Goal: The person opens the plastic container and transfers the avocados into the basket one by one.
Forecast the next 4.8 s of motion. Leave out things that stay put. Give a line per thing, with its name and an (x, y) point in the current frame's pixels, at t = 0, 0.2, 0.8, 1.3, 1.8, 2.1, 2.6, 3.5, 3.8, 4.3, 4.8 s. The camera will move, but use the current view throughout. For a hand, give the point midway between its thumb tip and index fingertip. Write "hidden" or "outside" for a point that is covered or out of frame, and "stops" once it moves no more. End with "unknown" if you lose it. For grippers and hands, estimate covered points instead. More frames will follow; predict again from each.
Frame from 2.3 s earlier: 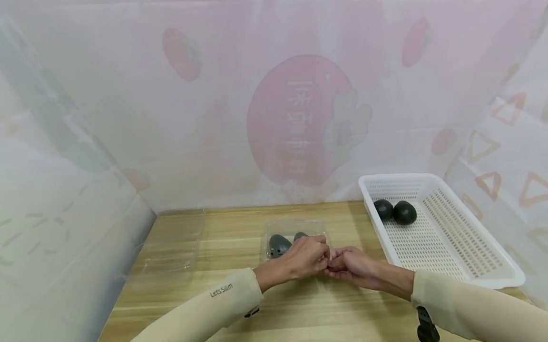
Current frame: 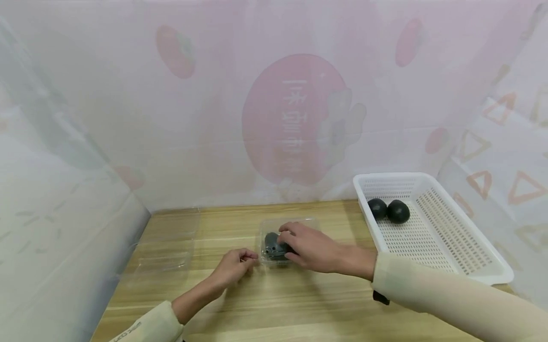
left hand: (251, 259) (252, 263) (255, 264) (257, 265) (256, 265) (255, 264) (252, 265) (255, 264) (255, 264) (252, 250) (256, 241)
right hand: (275, 249) (265, 255) (256, 260) (258, 261) (256, 259) (256, 258) (253, 259) (262, 248) (266, 244) (277, 230) (285, 212)

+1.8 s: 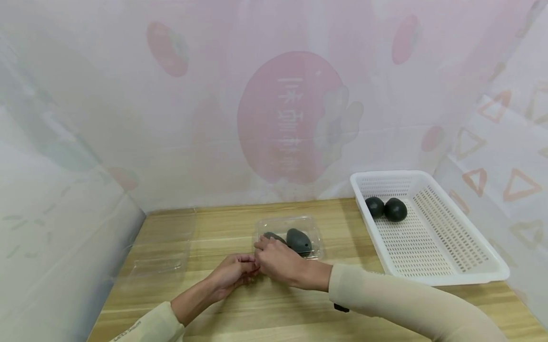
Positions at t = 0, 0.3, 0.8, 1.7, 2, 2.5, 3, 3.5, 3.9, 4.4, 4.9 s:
clear plastic clamshell container: (289, 238) (289, 238) (289, 239) (288, 240) (287, 239) (286, 239) (285, 235) (286, 232) (286, 230) stops
left hand: (253, 264) (253, 264) (250, 265) (253, 264) (253, 264) (250, 250) (254, 240) (258, 237) unknown
right hand: (254, 259) (253, 258) (251, 258) (260, 248) (264, 243) (275, 229) (283, 212) (289, 194) (291, 186) (295, 183) (297, 184)

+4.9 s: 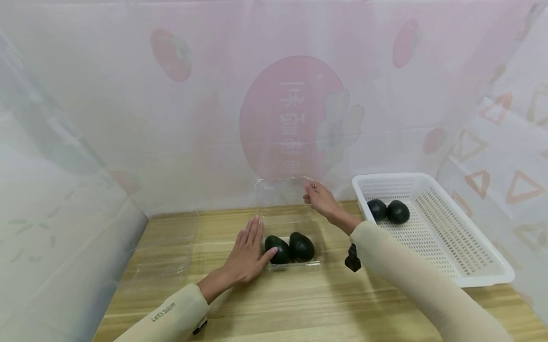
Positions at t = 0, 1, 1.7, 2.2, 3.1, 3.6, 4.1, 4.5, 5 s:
clear plastic clamshell container: (289, 230) (290, 230) (295, 239) stops
left hand: (262, 233) (267, 240) (270, 247) unknown
right hand: (298, 187) (300, 199) (306, 217) (310, 221) (306, 206) (301, 207) (295, 219) (295, 232) (298, 249)

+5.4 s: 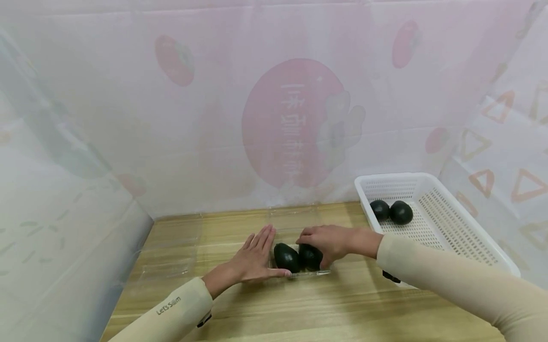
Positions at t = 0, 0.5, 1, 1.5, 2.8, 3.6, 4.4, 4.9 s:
dark green avocado: (311, 256) (310, 256) (309, 256) (309, 256) (307, 246) (311, 233) (327, 221) (339, 214)
right hand: (301, 255) (299, 257) (297, 259) (296, 258) (295, 248) (294, 236) (309, 223) (322, 216)

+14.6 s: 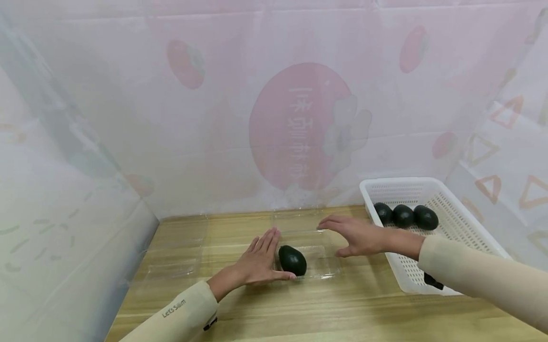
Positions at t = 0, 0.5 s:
right hand: (318, 240) (305, 248)

